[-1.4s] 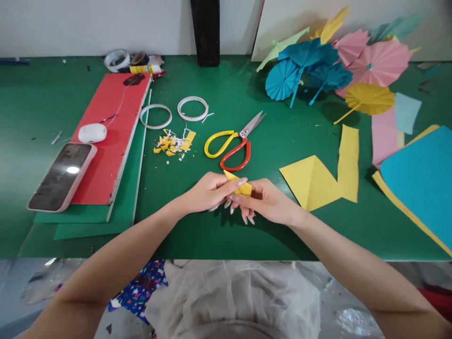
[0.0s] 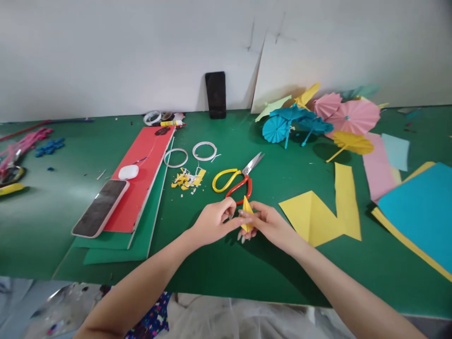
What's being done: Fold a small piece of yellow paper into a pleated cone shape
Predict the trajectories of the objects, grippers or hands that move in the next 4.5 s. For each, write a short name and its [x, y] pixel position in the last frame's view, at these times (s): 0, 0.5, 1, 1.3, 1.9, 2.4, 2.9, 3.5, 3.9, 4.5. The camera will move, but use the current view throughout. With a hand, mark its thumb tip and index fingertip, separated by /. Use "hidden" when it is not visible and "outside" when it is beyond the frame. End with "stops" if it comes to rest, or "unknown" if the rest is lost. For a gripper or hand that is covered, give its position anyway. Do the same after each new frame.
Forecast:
small folded yellow paper: [246, 216] [243, 217] [243, 218] [242, 219] [244, 216] [239, 216] [240, 213] [240, 213] [238, 214] [237, 211]
left hand: [246, 219]/[230, 218] [243, 221]/[227, 223] [241, 217]/[230, 224] [238, 216]/[228, 222] [242, 223]/[232, 224] [233, 208]/[231, 217] [232, 206]/[231, 216] [233, 207]/[233, 216] [232, 209]/[231, 217] [230, 205]/[228, 215]
right hand: [240, 213]/[243, 218] [240, 208]/[244, 221] [244, 207]/[242, 221] [243, 206]/[242, 221] [244, 203]/[241, 219] [241, 207]/[238, 203] [244, 203]/[238, 205] [244, 200]/[239, 209] [239, 202]/[237, 212] [236, 203]/[236, 212]

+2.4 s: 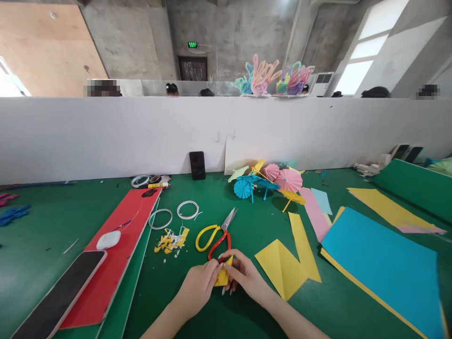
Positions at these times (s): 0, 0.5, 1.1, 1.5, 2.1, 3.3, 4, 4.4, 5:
small folded yellow paper: [223, 275] [224, 271] [225, 272] [222, 273] [222, 270] [229, 266] [230, 265] [229, 264] [226, 263]
left hand: [217, 266]/[217, 279] [217, 265]/[217, 277] [217, 266]/[218, 276] [217, 268]/[217, 278] [215, 264]/[214, 276] [220, 270]/[224, 273] [222, 268]/[225, 274] [222, 265]/[223, 273] [219, 263]/[221, 274]
right hand: [224, 264]/[222, 261] [227, 259]/[222, 262] [226, 256]/[223, 267] [222, 259]/[222, 271] [220, 261]/[220, 271] [227, 249]/[231, 263] [229, 249]/[231, 263] [230, 249]/[230, 262] [227, 250]/[228, 265]

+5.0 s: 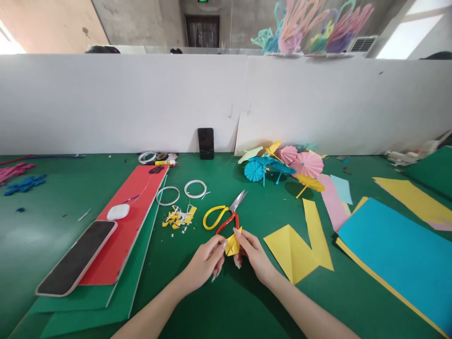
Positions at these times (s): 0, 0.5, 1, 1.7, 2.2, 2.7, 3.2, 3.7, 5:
small folded yellow paper: [233, 244] [236, 245] [237, 246] [230, 247] [230, 243] [231, 245] [230, 248] [227, 252] [233, 247]
left hand: [226, 243]/[227, 253] [228, 248]/[231, 253] [229, 249]/[229, 258] [220, 247]/[231, 236] [220, 246]/[235, 232] [221, 250]/[237, 231] [221, 249]/[236, 233] [226, 248]/[238, 238] [226, 249]/[237, 232]
right hand: [235, 232]/[235, 245] [236, 231]/[237, 246] [237, 233]/[237, 248] [230, 242]/[223, 248] [232, 245]/[223, 248] [231, 242]/[222, 238] [230, 243]/[222, 244] [230, 245]/[220, 253] [235, 252]/[224, 241]

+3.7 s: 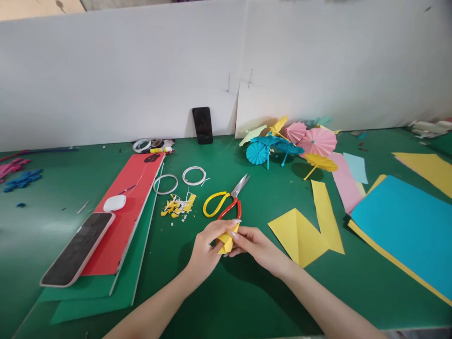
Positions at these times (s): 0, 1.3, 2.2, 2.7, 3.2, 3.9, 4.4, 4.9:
small folded yellow paper: [227, 240] [234, 235] [238, 237] [241, 245] [251, 290] outside outside outside
left hand: [227, 236]/[239, 226] [226, 237]/[238, 220] [228, 245]/[246, 226] [240, 263]/[248, 229] [249, 284]/[241, 286] outside outside outside
right hand: [230, 234]/[220, 242] [236, 240]/[224, 229] [241, 239]/[232, 234] [237, 247]/[233, 244] [246, 295]/[230, 239] outside outside outside

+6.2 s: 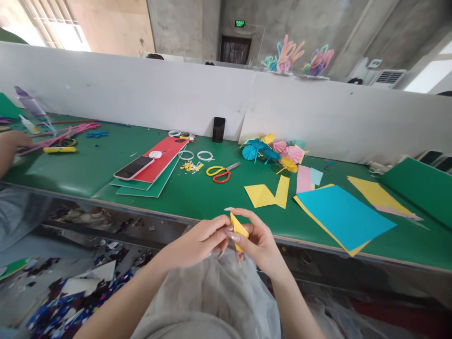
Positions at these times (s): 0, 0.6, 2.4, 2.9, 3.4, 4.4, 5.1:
small folded yellow paper: [239, 233] [235, 240] [236, 236] [222, 242] [220, 242] [220, 236] [221, 240]
left hand: [230, 229]/[234, 239] [236, 224]/[225, 234] unknown
right hand: [230, 235]/[229, 213] [224, 244]/[228, 209] [225, 234]/[228, 212] [210, 250]/[219, 210] [213, 259]/[216, 224] [231, 233]/[229, 223] [228, 233]/[227, 223]

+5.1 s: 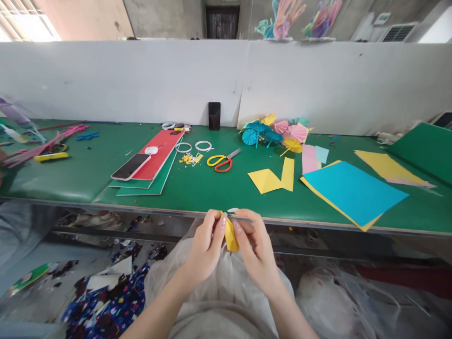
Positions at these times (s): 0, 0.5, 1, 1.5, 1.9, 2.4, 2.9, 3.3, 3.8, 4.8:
small folded yellow paper: [230, 234] [223, 240] [227, 236] [231, 226] [232, 231] [233, 232] [231, 230] [231, 230] [232, 231] [231, 237]
left hand: [224, 219]/[224, 231] [221, 214]/[218, 227] [224, 213]/[220, 227] [227, 229]/[233, 232] [227, 231]/[236, 235] [228, 230]/[233, 240] [227, 228]/[231, 238] [226, 225]/[231, 238] [238, 230]/[234, 238] [234, 225]/[225, 241]
right hand: [237, 226]/[234, 215] [228, 240]/[222, 233] [233, 238]/[225, 223] [237, 232]/[229, 214] [237, 238]/[230, 219] [237, 241]/[226, 220] [236, 238]/[225, 218] [236, 243]/[223, 221] [230, 250]/[232, 210] [230, 241]/[228, 211]

